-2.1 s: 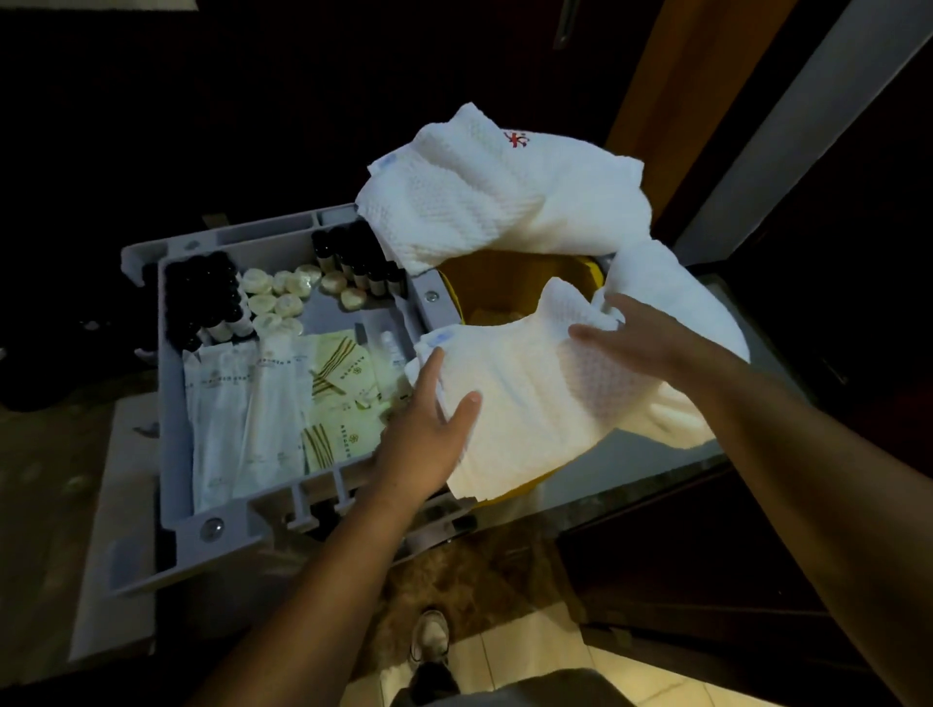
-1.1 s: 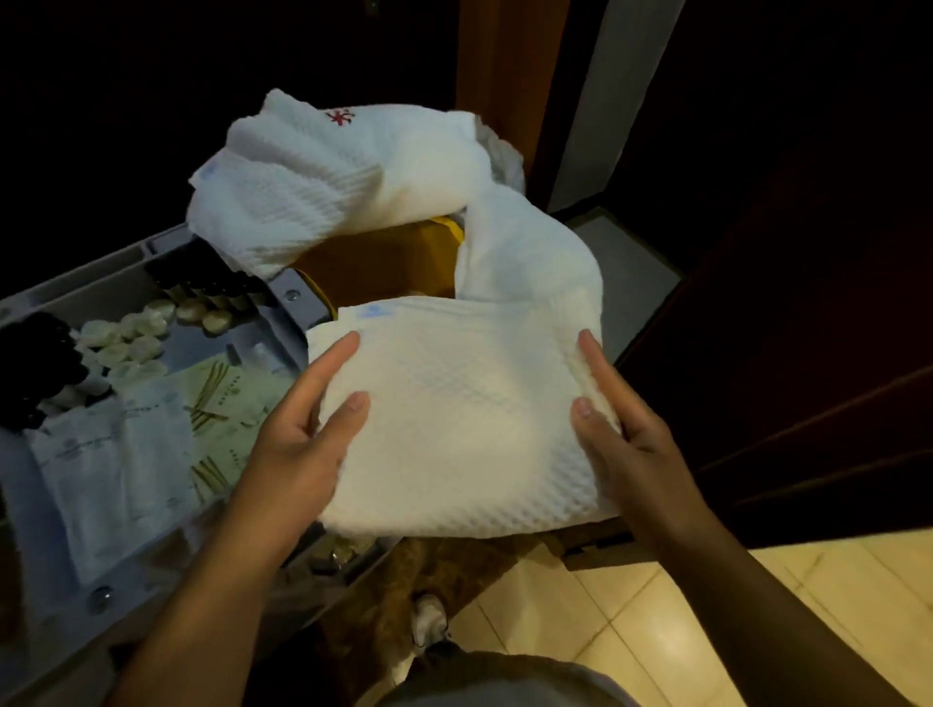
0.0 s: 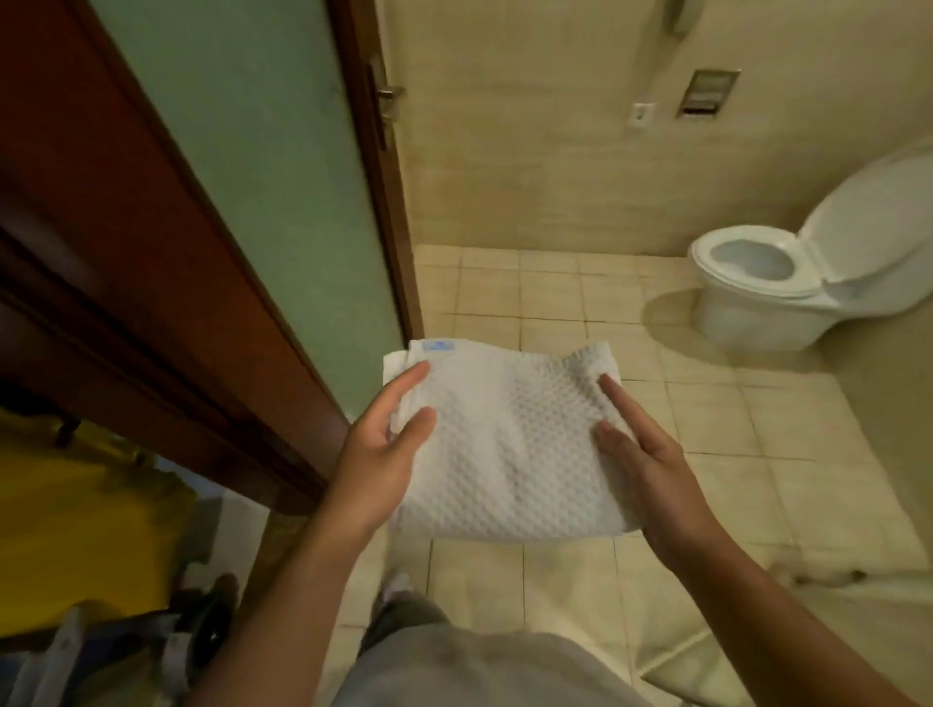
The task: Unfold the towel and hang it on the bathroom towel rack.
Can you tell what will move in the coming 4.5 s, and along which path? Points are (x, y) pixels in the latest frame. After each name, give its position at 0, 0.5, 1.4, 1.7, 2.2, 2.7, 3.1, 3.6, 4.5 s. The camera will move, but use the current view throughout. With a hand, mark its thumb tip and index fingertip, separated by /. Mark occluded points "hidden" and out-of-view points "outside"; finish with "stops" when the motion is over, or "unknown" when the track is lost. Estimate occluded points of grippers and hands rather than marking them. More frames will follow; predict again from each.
white textured hand towel: (510, 442) (633, 328) (797, 221) (910, 216) outside outside outside outside outside
left hand: (430, 408)/(433, 365) (574, 286)/(587, 253) (756, 177)/(782, 153) (879, 161)/(909, 138) outside outside outside outside outside
right hand: (601, 417)/(602, 372) (721, 330)/(734, 303) (877, 246)/(924, 229) outside outside outside outside outside outside

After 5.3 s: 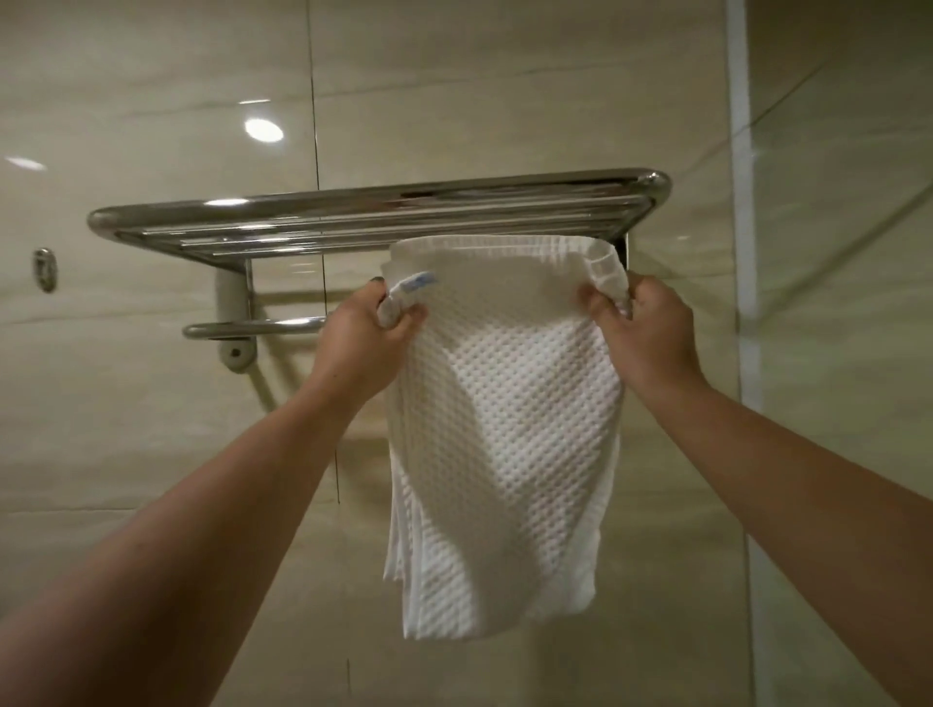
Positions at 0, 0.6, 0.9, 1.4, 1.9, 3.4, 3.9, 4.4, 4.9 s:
white textured hand towel: (503, 434) (510, 427) (494, 424) (491, 438) (486, 419) (472, 419) (463, 422) (511, 370) (511, 380)
left hand: (423, 306)/(412, 308) (429, 287)/(408, 299) (434, 291)/(416, 303) (353, 340)/(363, 351) (420, 348)/(415, 296) (415, 374)/(411, 375) unknown
right hand: (584, 287)/(593, 304) (563, 262)/(581, 274) (555, 257)/(559, 266) (511, 273)/(517, 286) (506, 267)/(528, 288) (502, 285)/(529, 249) (519, 535)/(536, 528) (621, 379)/(605, 384) (601, 422)/(601, 433)

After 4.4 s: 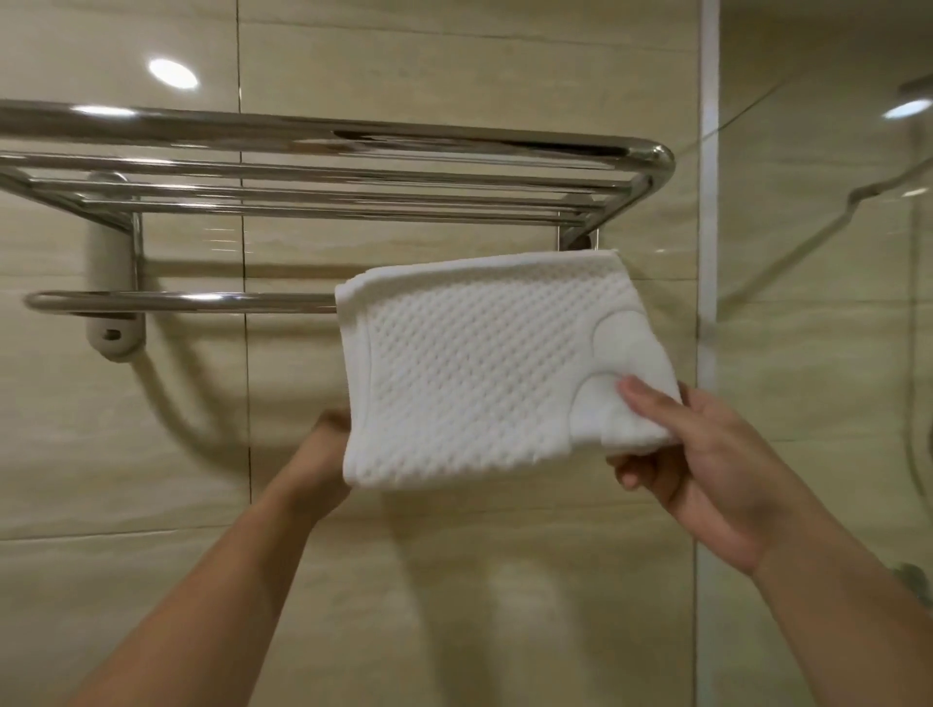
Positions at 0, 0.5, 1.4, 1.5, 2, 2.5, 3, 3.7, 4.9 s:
left hand: (409, 429)/(419, 420) (383, 429)/(382, 408) (354, 481)/(368, 462) (345, 511)/(359, 493) (181, 639)/(153, 587) unknown
right hand: (619, 386)/(592, 391) (578, 434)/(572, 445) (527, 495)/(529, 481) (479, 551)/(493, 517) (252, 632)/(289, 564) outside unknown

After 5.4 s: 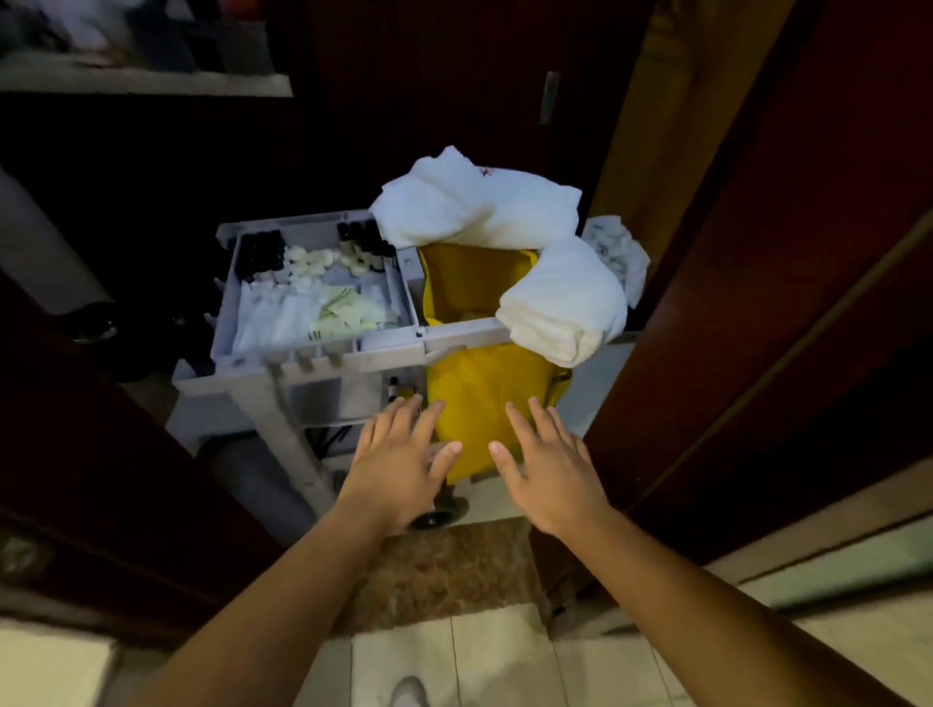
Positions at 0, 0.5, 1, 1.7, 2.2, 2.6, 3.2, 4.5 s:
white textured hand towel: (432, 200) (432, 200) (432, 200) (432, 200) (423, 197) (430, 177) (473, 186) (534, 351)
left hand: (455, 437)/(439, 396) (409, 316)/(399, 290) (432, 231)/(422, 214) (436, 219)/(431, 211) (430, 214)/(426, 206) (378, 169)/(384, 191) (369, 162)/(424, 224) (513, 259)/(522, 255)
right hand: (494, 437)/(510, 397) (447, 323)/(468, 295) (469, 215)/(489, 199) (464, 174)/(490, 173) (453, 171)/(474, 152) (456, 110)/(472, 109) (530, 128)/(535, 133) (627, 362)/(625, 378)

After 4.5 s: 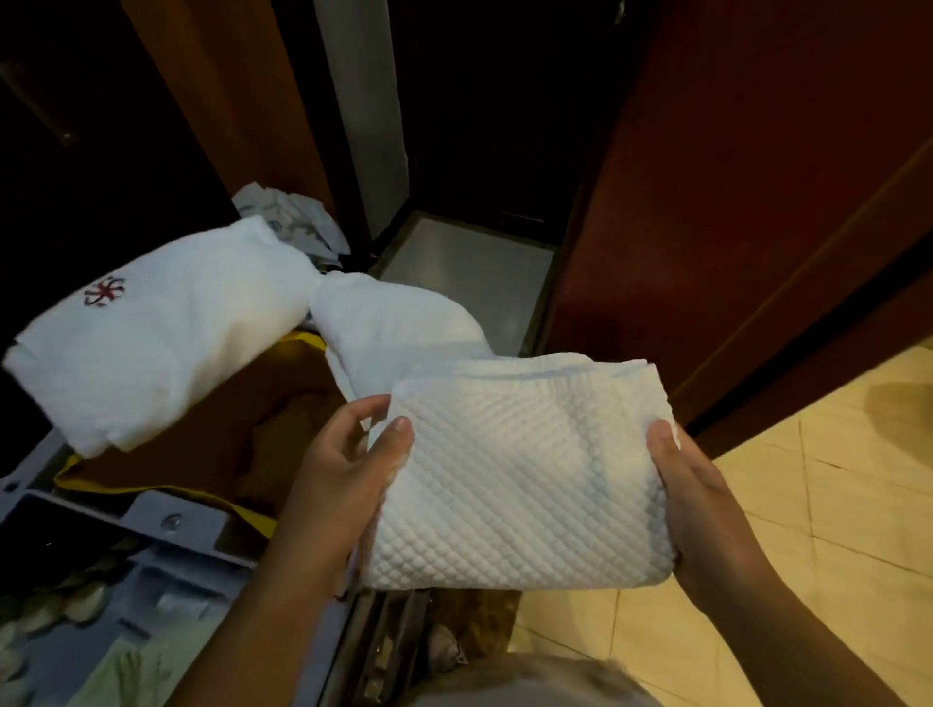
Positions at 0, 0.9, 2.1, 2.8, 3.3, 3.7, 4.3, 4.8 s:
white textured hand towel: (522, 474) outside outside outside outside outside outside outside
left hand: (406, 419)/(403, 401) outside/(917, 466) outside outside outside outside outside outside
right hand: (663, 418)/(632, 414) outside outside outside outside outside outside outside

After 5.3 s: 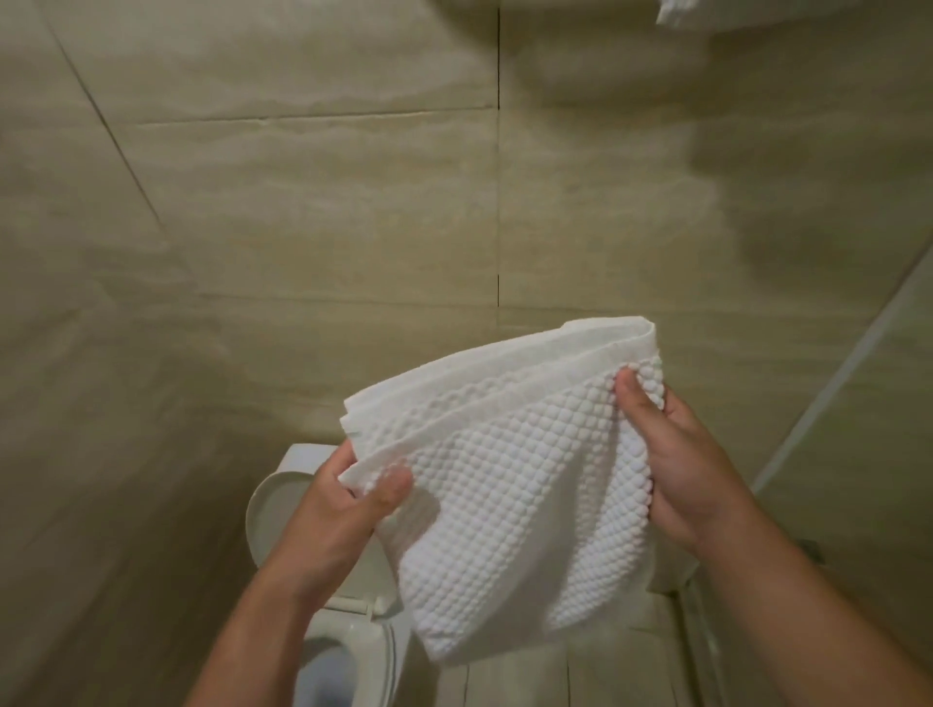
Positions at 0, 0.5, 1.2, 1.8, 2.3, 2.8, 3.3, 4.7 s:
white textured hand towel: (518, 488) (492, 460) (499, 415) (508, 260) (536, 214) (502, 13) outside outside
left hand: (420, 474)/(412, 439) (432, 404)/(474, 421) (422, 423)/(433, 403) (364, 193)/(406, 189) (383, 93)/(386, 52) outside outside unknown
right hand: (615, 375)/(578, 374) (543, 326)/(490, 341) (581, 290)/(562, 300) (611, 135)/(593, 126) (671, 26)/(634, 52) outside outside outside

